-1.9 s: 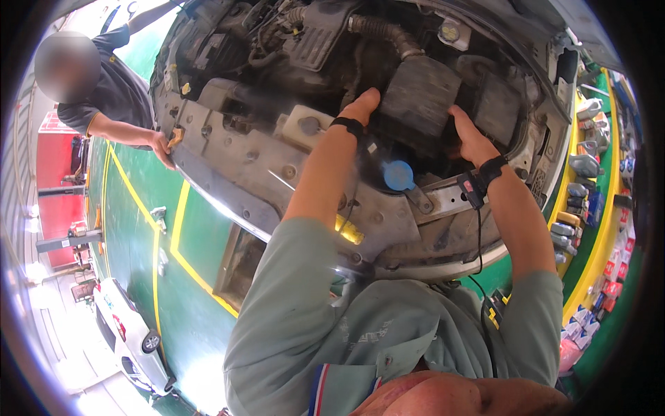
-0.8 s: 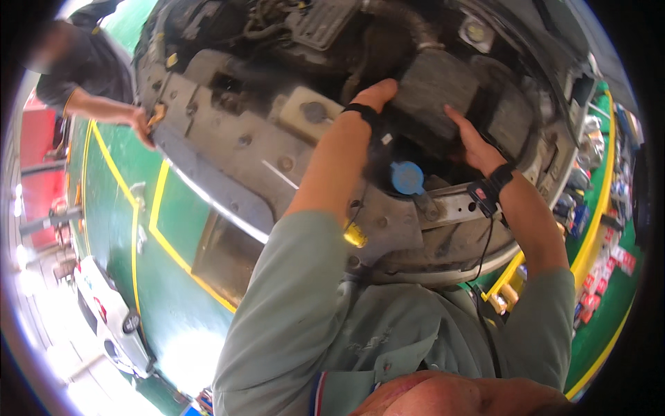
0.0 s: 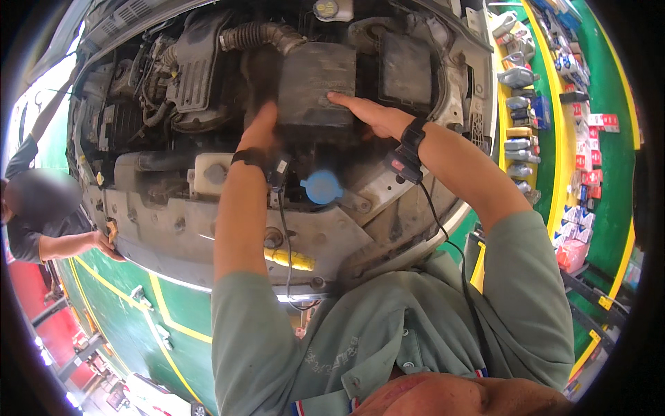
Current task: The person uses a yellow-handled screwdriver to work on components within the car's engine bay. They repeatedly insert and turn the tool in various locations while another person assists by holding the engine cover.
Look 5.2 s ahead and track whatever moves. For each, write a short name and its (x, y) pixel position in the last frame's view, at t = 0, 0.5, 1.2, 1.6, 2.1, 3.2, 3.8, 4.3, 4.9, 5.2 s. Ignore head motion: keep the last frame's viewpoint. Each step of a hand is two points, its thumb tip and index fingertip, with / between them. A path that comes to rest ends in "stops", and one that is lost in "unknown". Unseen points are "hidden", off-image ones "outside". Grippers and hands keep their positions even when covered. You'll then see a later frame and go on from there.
yellow-handled screwdriver: (268, 254) (268, 254) (269, 252) (338, 228) (430, 124) (349, 136) (341, 140) (329, 155) (322, 155) (327, 150)
black air filter box cover: (317, 85) (313, 92) (324, 93) (325, 90) (322, 92) (315, 110) (315, 110) (311, 113) stops
left hand: (274, 101)/(289, 105) (273, 103)/(284, 106) (273, 100)/(279, 111) (273, 99)/(275, 112) (270, 102)/(273, 113) (278, 101)/(277, 109) stops
right hand: (327, 95)/(333, 106) (331, 104)/(345, 106) (308, 267)/(298, 246) (366, 240)/(355, 222) (486, 110)/(468, 108) (386, 128)/(391, 111) (362, 133)/(356, 117) (357, 136)/(356, 121) (357, 134)/(349, 120) (350, 134)/(346, 119)

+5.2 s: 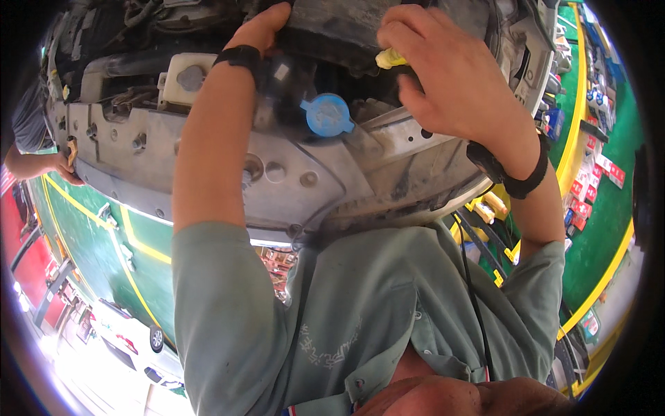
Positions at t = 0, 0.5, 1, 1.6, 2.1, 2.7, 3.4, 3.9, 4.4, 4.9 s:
yellow-handled screwdriver: (387, 59) (383, 64) (390, 68) (394, 61) (414, 68) (419, 66) (411, 71) (402, 75) (406, 70) (401, 71)
black air filter box cover: (336, 19) (350, 11) stops
left hand: (292, 6)/(294, 15) (289, 33)/(286, 34) (283, 25)/(283, 24) (274, 26)/(274, 22) (269, 33)/(267, 19) (261, 36)/(258, 22) (279, 26)/(280, 24) (289, 22)/(292, 21) (283, 23)/(285, 23) (277, 30)/(278, 22)
right hand: (393, 58)/(395, 38) (400, 63)/(399, 47) (399, 71)/(400, 52) (410, 71)/(410, 55) (417, 84)/(428, 62) (425, 76)/(432, 58) (439, 79)/(437, 57) (429, 76)/(427, 54) (432, 79)/(431, 56) (419, 83)/(422, 59)

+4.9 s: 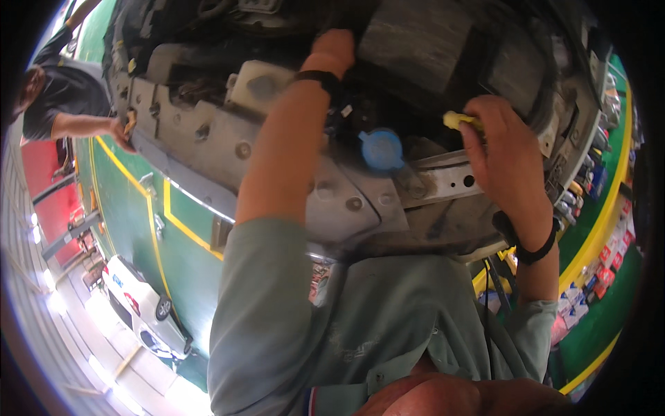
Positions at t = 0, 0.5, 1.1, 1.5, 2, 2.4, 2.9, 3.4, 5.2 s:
yellow-handled screwdriver: (453, 121) (453, 121) (468, 116) (536, 147) (493, 216) (473, 221) (467, 222) (466, 223) (473, 228)
left hand: (344, 52)/(346, 43) (339, 50)/(342, 37) (343, 49)/(347, 36) (345, 48)/(349, 40) (336, 49)/(337, 39) (336, 50)/(340, 38) (335, 49)/(339, 41) (329, 50)/(327, 46) (403, 126)/(403, 120)
right hand: (468, 134)/(473, 112) (472, 133)/(477, 113) (497, 132)/(500, 109) (594, 142)/(592, 130) (539, 191)/(536, 189) (512, 200)/(512, 198) (505, 202)/(510, 198) (503, 203)/(509, 200) (500, 215)/(509, 207)

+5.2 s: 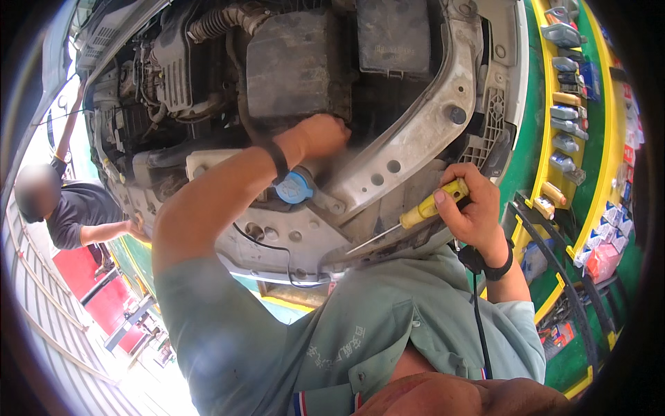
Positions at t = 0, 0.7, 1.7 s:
left hand: (337, 141)/(336, 135) (333, 138)/(333, 132) (260, 245)/(256, 241)
right hand: (437, 194)/(447, 180) (437, 192)/(447, 179) (429, 186)/(433, 176)

